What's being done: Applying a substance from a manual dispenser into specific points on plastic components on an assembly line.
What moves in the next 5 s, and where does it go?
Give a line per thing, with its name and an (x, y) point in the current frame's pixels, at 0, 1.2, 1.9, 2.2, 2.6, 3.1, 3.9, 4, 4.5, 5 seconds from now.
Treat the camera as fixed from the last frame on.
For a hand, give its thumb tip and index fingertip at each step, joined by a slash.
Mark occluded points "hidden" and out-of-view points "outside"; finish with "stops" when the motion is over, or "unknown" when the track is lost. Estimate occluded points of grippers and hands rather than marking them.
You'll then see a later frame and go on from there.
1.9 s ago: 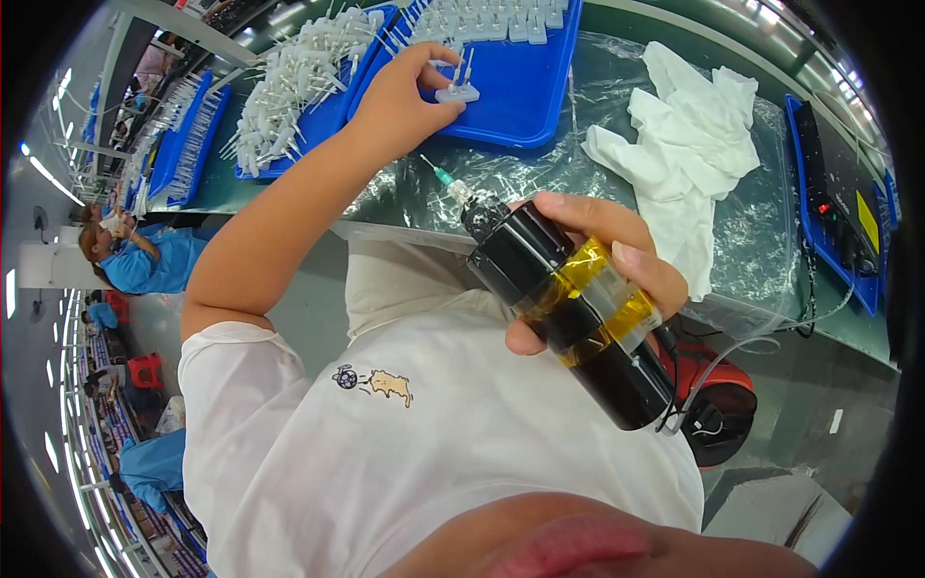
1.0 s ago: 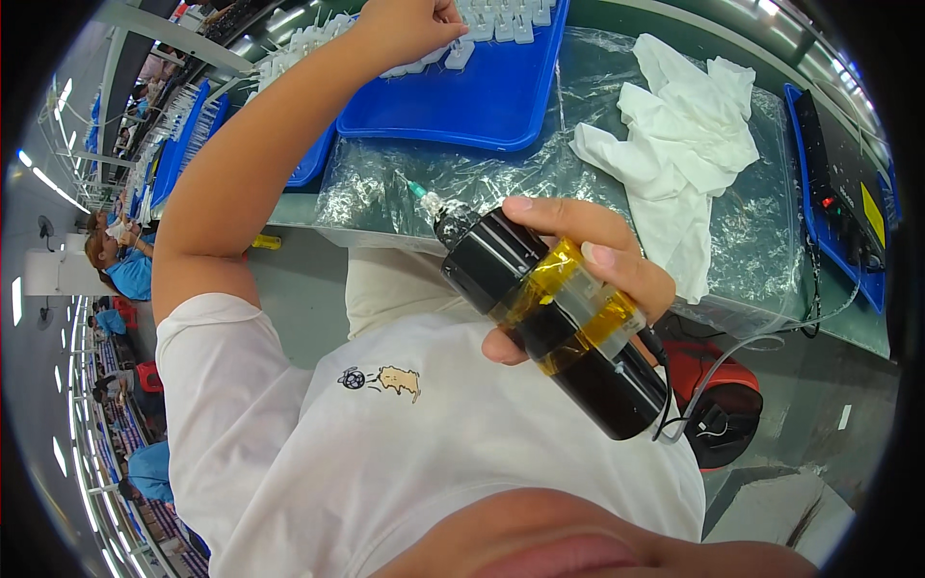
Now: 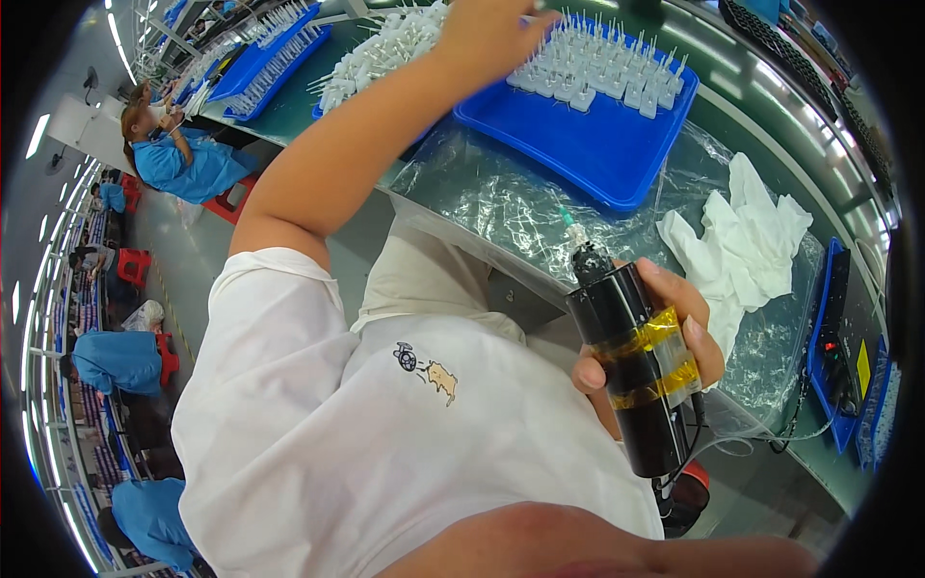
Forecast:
black glue dispenser with yellow tape and green needle: (630, 361) (616, 353) (617, 349) (608, 341) (586, 322) (571, 312) (565, 310) (564, 311) stops
white plastic component with two leads: hidden (477, 136) (506, 172) (514, 186) (502, 197) (502, 202) (497, 199) (497, 200) (501, 199) (509, 200)
left hand: (555, 15)/outside (462, 144)/(466, 83) (508, 199)/(497, 145) (516, 208)/(507, 190) (514, 215)/(510, 221) (512, 227)/(509, 226) (513, 219)/(506, 220) (502, 216)/(502, 217) (511, 220)/(497, 212) (522, 220)/(501, 206)
right hand: (565, 356)/(701, 331) (579, 363)/(683, 298) (591, 375)/(687, 292) (586, 394)/(687, 319) (530, 372)/(669, 298) (531, 357)/(646, 275) (521, 355)/(644, 276) (521, 356)/(644, 277) (520, 358)/(650, 279) (509, 367)/(655, 288)

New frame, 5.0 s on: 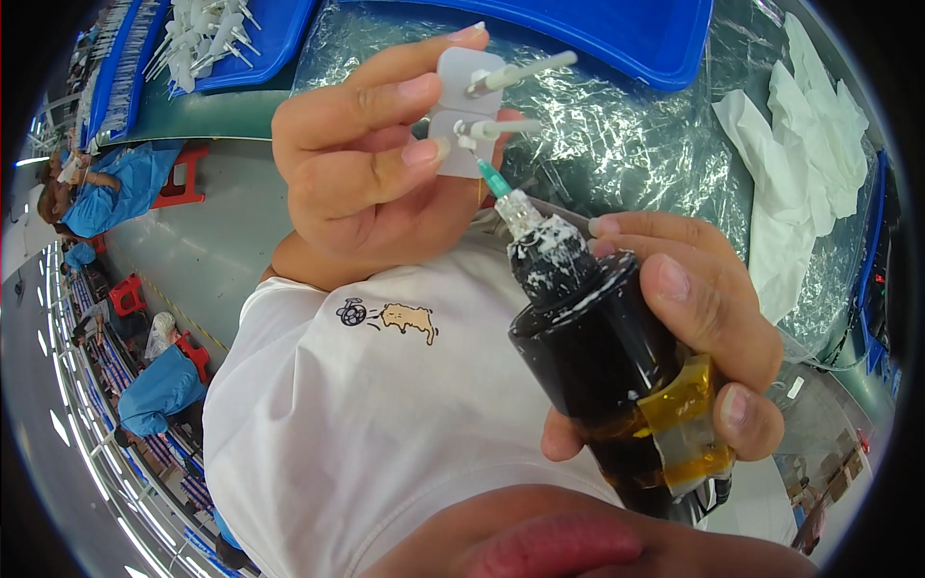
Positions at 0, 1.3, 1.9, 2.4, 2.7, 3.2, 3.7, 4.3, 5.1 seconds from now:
black glue dispenser with yellow tape and green needle: (613, 376) (619, 374) (627, 382) (627, 380) (626, 380) (629, 382) (623, 377) (641, 381) (653, 384)
white plastic component with two leads: (467, 113) (467, 122) (463, 126) (467, 134) (469, 140) (469, 138) (472, 129) (472, 124) (466, 119)
left hand: (500, 130)/(451, 146) (500, 133)/(422, 137) (501, 169)/(382, 119) (496, 186)/(392, 121) (443, 159)/(403, 122) (406, 133)/(418, 118) (440, 149)/(422, 116) (487, 157)/(408, 106) (454, 162)/(443, 118)
right hand: (527, 414)/(776, 401) (527, 442)/(796, 393) (533, 448)/(812, 401) (525, 445)/(813, 394) (529, 441)/(810, 402) (533, 457)/(817, 436) (529, 461)/(826, 422) (531, 462)/(829, 412) (556, 454)/(820, 350)

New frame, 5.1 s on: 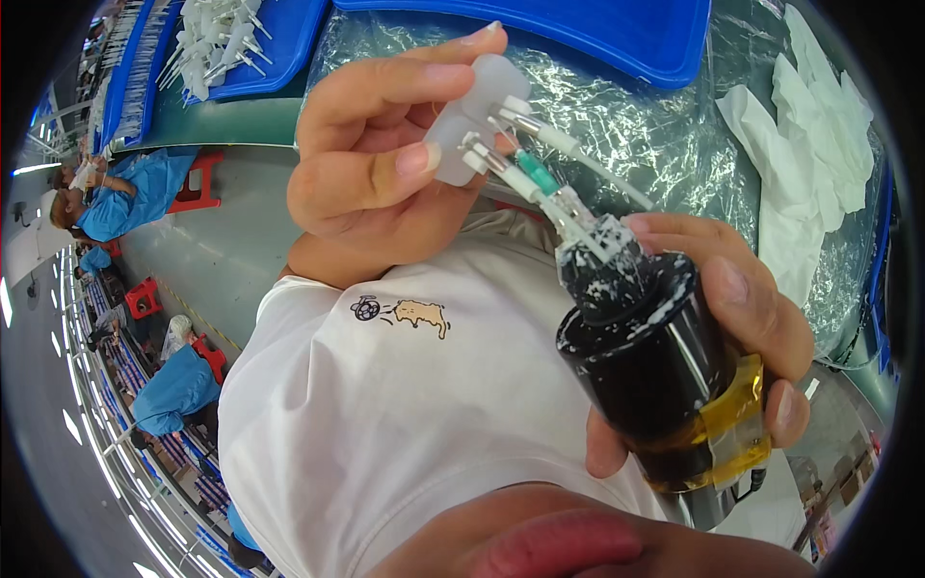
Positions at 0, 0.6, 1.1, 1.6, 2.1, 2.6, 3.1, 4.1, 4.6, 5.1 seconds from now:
black glue dispenser with yellow tape and green needle: (659, 376) (651, 363) (643, 357) (642, 357) (639, 366) (644, 362) (645, 368) (643, 374) (676, 376) (744, 423)
white plastic component with two leads: (476, 121) (475, 130) (470, 130) (468, 132) (458, 134) (445, 113) (438, 116) (432, 120) (426, 94) outside
left hand: (466, 164)/(453, 121) (507, 162)/(434, 169) (498, 161)/(433, 164) (451, 170)/(425, 115) (481, 174)/(393, 137) (472, 156)/(365, 72) (450, 160)/(370, 50) (435, 185)/(378, 34) (389, 144)/(369, 31) outside
right hand: (565, 449)/(824, 338) (568, 429)/(810, 309) (583, 435)/(809, 309) (603, 445)/(811, 316) (588, 437)/(804, 309) (591, 433)/(804, 309) (591, 436)/(808, 316) (585, 427)/(802, 310) (584, 441)/(810, 338) (666, 408)/(835, 355)

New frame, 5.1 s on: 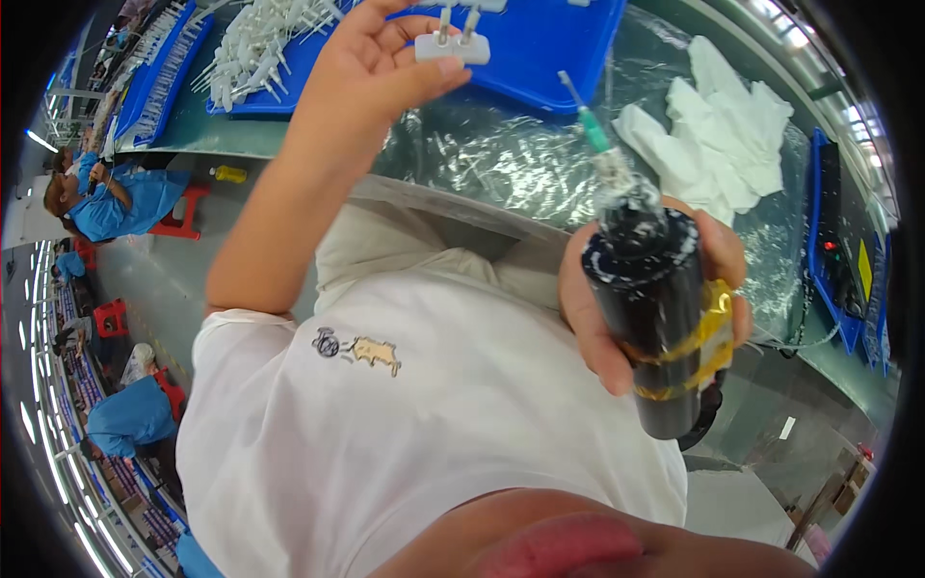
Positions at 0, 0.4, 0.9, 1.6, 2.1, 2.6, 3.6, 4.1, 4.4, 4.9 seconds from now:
black glue dispenser with yellow tape and green needle: (655, 315) (646, 306) (646, 305) (646, 310) (647, 304) (637, 312) (631, 285) (619, 306) (609, 308) (581, 301)
white plastic component with two leads: (452, 46) (533, 33) (520, 44) outside (521, 7) (521, 7) (521, 7) (521, 7) (521, 7) hidden
white plastic component with two leads: hidden hidden hidden hidden hidden hidden (395, 69) (386, 85) (406, 97) (409, 121)
left hand: (463, 44)/outside (531, 51)/(548, 12) (532, 11)/outside outside outside outside (389, 85)/(397, 38) (379, 92)/(378, 34) (400, 117)/(389, 61) (438, 141)/(417, 131)
right hand: (585, 330)/(709, 222) (595, 280)/(728, 226) (598, 299)/(734, 242) (592, 312)/(733, 251) (587, 333)/(732, 272) (565, 331)/(697, 261) (598, 351)/(718, 284) (614, 371)/(676, 239) (608, 367)/(669, 223) (516, 394)/(715, 270)

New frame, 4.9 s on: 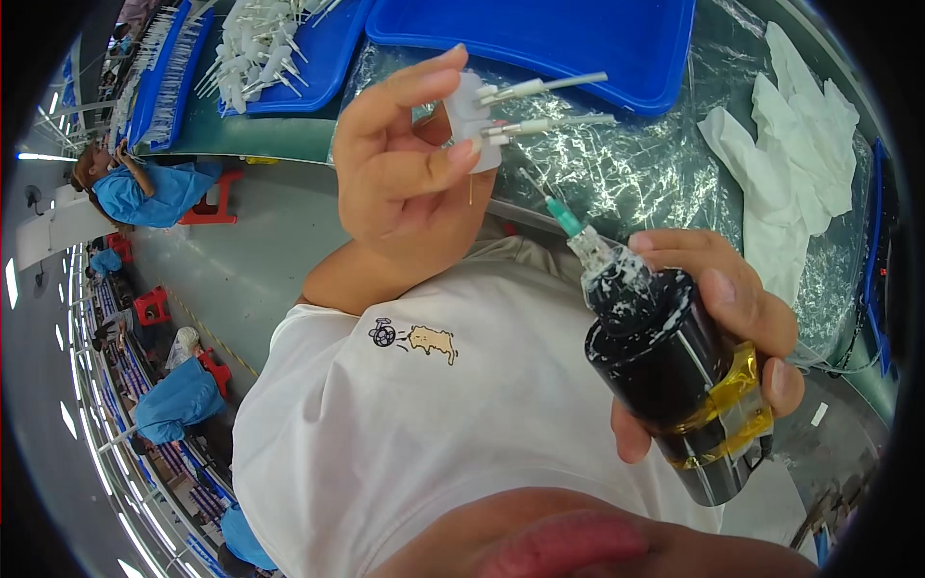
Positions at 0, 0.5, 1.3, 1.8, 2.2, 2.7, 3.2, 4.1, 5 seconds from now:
black glue dispenser with yellow tape and green needle: (676, 379) (668, 363) (645, 338) (641, 340) (641, 340) (637, 342) (644, 343) (655, 327) (649, 331)
white plastic component with two leads: (473, 121) (490, 151) (495, 150) (495, 148) (503, 149) (497, 148) (504, 153) (506, 169) (495, 161)
left hand: (507, 142)/(488, 142) (516, 156)/(474, 175) (505, 183)/(497, 188) (521, 166)/(492, 177) (525, 161)/(483, 167) (529, 174)/(464, 162) (482, 177)/(476, 131) (472, 183)/(482, 120) (511, 193)/(433, 157)
right hand: (593, 449)/(809, 391) (586, 461)/(801, 345) (565, 423)/(779, 282) (560, 421)/(778, 291) (559, 432)/(787, 319) (560, 434)/(788, 323) (557, 442)/(798, 322) (577, 454)/(785, 268) (566, 439)/(773, 257)

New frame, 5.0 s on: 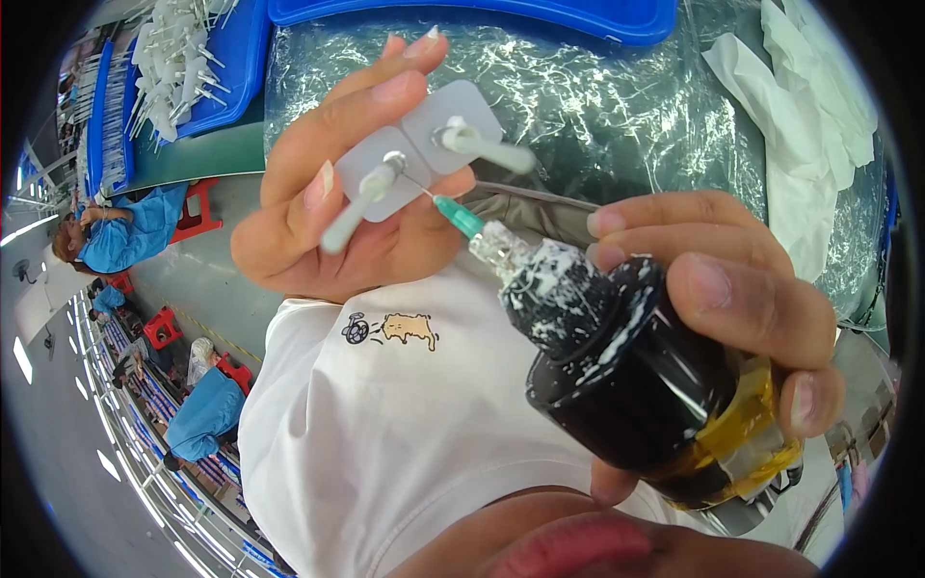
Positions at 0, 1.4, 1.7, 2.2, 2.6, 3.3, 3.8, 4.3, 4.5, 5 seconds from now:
black glue dispenser with yellow tape and green needle: (658, 383) (681, 388) (667, 374) (649, 374) (654, 375) (649, 370) (652, 369) (668, 377) (662, 370) (675, 366)
white plastic component with two leads: (419, 150) (421, 134) (414, 131) (404, 128) (404, 135) (386, 142) (375, 134) (376, 131) (368, 139) (366, 149)
left hand: (455, 186)/(325, 173) (453, 170)/(373, 170) (430, 187)/(386, 167) (414, 181)/(367, 159) (424, 174)/(349, 139) (436, 188)/(306, 149) (417, 181)/(276, 116) (402, 190)/(270, 82) (400, 212)/(281, 80) (363, 218)/(308, 66)
right hand: (563, 472)/(864, 376) (589, 484)/(851, 386) (593, 490)/(838, 332) (598, 483)/(844, 317) (599, 468)/(841, 304) (568, 460)/(842, 329) (566, 463)/(850, 328) (578, 470)/(863, 338) (577, 474)/(858, 340) (583, 471)/(865, 344)

